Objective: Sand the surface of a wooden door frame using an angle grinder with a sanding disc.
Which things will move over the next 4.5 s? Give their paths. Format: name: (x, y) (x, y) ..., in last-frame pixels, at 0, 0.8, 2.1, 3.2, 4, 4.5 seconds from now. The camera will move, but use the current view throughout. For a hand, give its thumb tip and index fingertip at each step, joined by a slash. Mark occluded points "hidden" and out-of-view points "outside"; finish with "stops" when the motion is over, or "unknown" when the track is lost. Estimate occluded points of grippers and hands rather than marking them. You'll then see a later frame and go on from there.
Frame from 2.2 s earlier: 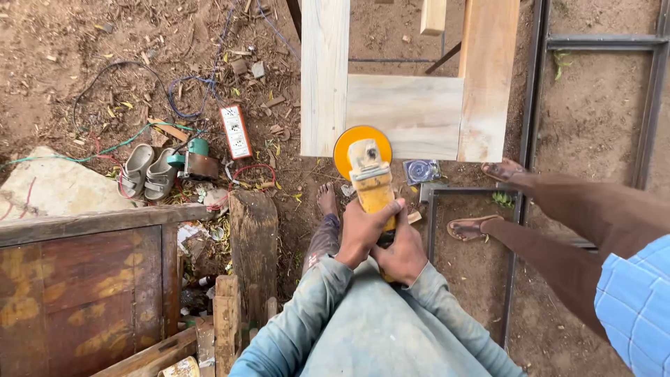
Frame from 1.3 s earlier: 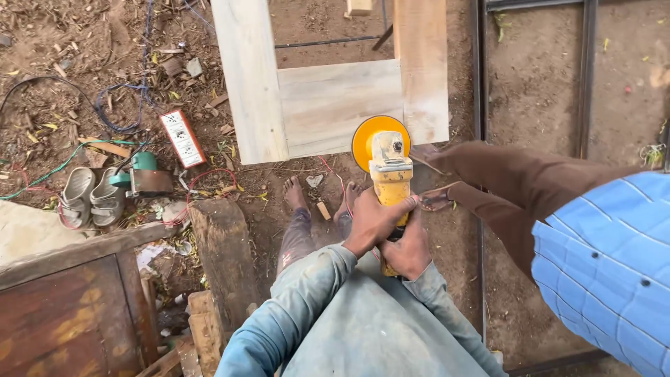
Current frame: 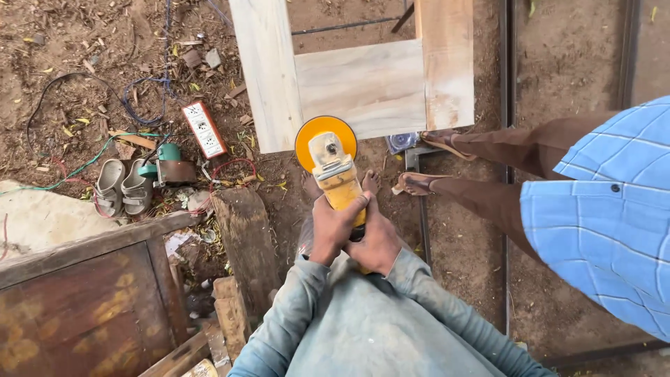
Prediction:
yellow angle grinder with sanding disc: (338, 184) (425, 175) (407, 173) (372, 162) (326, 166) (392, 181)
left hand: (364, 196)/(357, 192) (446, 192)/(432, 186) (431, 187)/(418, 178) (396, 175)/(389, 170) (350, 175)/(343, 173) (420, 194)/(408, 190)
right hand: (340, 237)/(364, 193) (404, 225)/(438, 192) (394, 221)/(435, 181) (363, 211)/(400, 169) (324, 221)/(346, 177) (379, 234)/(408, 199)

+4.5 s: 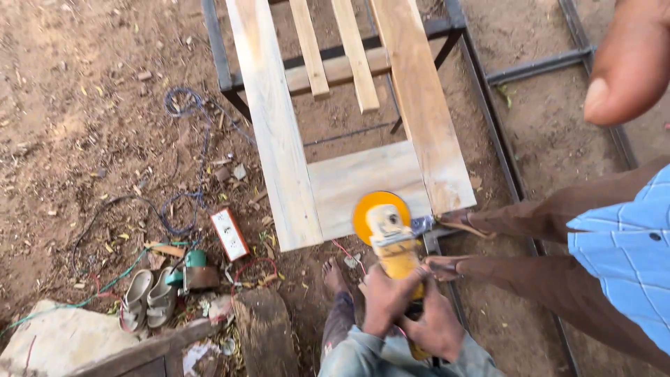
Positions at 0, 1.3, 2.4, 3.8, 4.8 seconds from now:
yellow angle grinder with sanding disc: (398, 258) (387, 261) (365, 258) (438, 237) (362, 263)
left hand: (425, 268)/(415, 265) (409, 272)/(403, 265) (390, 267)/(383, 263) (428, 339)/(417, 288) (372, 284)/(374, 270)
right hand: (393, 313)/(418, 273) (385, 316)/(411, 267) (369, 310)/(387, 268) (424, 288)/(437, 250) (360, 318)/(381, 262)

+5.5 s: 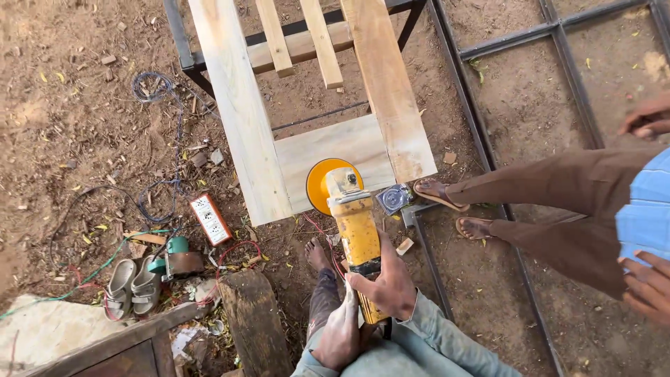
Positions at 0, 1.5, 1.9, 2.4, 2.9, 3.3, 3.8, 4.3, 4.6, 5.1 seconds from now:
yellow angle grinder with sanding disc: (355, 222) (338, 239) (309, 252) (359, 236) (328, 237) (306, 250) (415, 220) (369, 219) (370, 219) (318, 234)
left hand: (373, 322)/(350, 285) (357, 252)/(352, 244) (326, 262)/(323, 255) (370, 253)/(364, 247) (342, 251)/(338, 251) (330, 260)/(329, 255) (438, 238)/(424, 231) (393, 240)/(385, 233) (395, 241)/(386, 236) (344, 246)/(339, 244)
right hand: (350, 276)/(362, 234) (342, 289)/(361, 256) (316, 303)/(329, 261) (368, 291)/(382, 255) (338, 294)/(346, 260) (309, 301)/(322, 258) (411, 275)/(428, 247) (370, 277)/(393, 228) (369, 276)/(385, 243) (329, 288)/(346, 234)

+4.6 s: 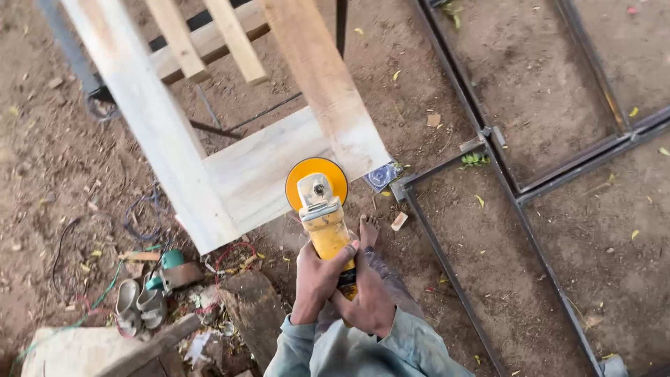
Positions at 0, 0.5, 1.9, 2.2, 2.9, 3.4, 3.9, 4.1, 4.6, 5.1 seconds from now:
yellow angle grinder with sanding disc: (326, 227) (271, 253) (320, 213) (311, 214) (264, 223) (309, 199) (214, 231) (227, 218) (332, 180) (354, 228)
left hand: (352, 249)/(345, 241) (301, 261)/(300, 255) (342, 228)/(335, 223) (333, 232)/(328, 226) (284, 236)/(286, 234) (320, 219)/(315, 221) (235, 245)/(240, 242) (255, 231)/(259, 228) (356, 197)/(351, 198) (381, 247)/(376, 241)
right hand: (330, 289)/(346, 247) (286, 311)/(301, 248) (322, 270)/(343, 236) (309, 270)/(331, 229) (276, 278)/(286, 239) (313, 249)/(325, 221) (224, 288)/(239, 248) (239, 275)/(257, 233) (336, 237)/(356, 199) (362, 289)/(380, 253)

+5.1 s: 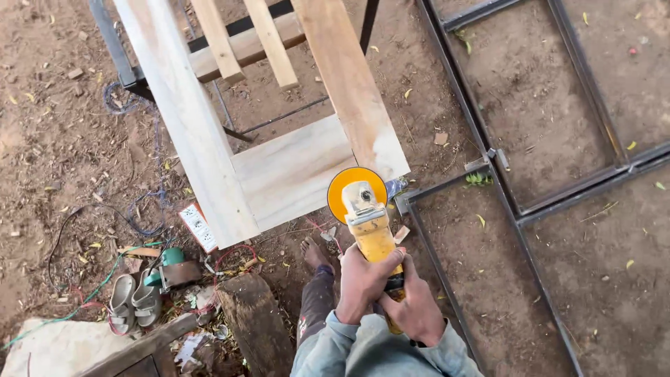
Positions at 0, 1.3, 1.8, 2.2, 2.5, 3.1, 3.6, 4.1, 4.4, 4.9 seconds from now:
yellow angle grinder with sanding disc: (373, 232) (351, 248) (333, 255) (318, 263) (295, 268) (279, 286) (283, 276) (296, 279) (296, 280) (289, 284)
left hand: (400, 252)/(394, 246) (375, 274)/(367, 267) (357, 276)/(351, 274) (339, 282)/(337, 276) (312, 292)/(313, 283) (286, 314)/(285, 298) (280, 296)/(281, 288) (287, 309)/(294, 293) (290, 306)/(297, 295) (284, 313)/(289, 299)
right hand: (377, 293)/(396, 259) (363, 291)/(361, 263) (349, 298)/(348, 269) (335, 305)/(330, 278) (317, 311)/(318, 282) (309, 335)/(310, 303) (321, 306)/(321, 273) (340, 305)/(337, 277) (337, 305)/(333, 276) (330, 309)/(327, 279)

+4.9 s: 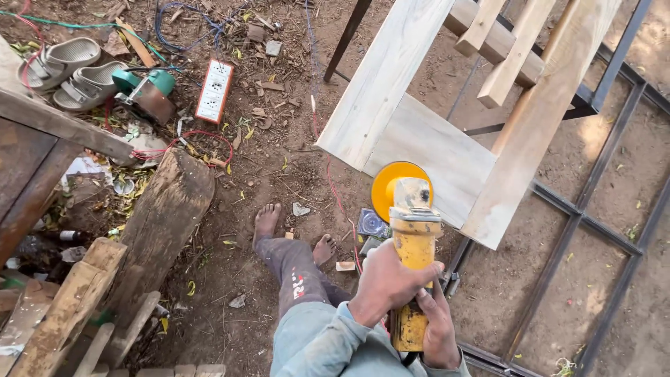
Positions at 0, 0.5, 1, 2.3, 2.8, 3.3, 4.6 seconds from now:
yellow angle grinder with sanding disc: (415, 242) (398, 235) (407, 249) (457, 263) (455, 250) stops
left hand: (439, 267)/(424, 256) (423, 258)/(407, 251) (436, 273)/(420, 261) (489, 302)/(468, 282) (465, 283)/(450, 270) stops
right hand: (422, 290)/(418, 263) (407, 286)/(405, 258) (411, 300)/(413, 273) (432, 312)/(431, 290) (442, 291)/(438, 270) (448, 292)/(436, 266) (443, 287)/(437, 264)

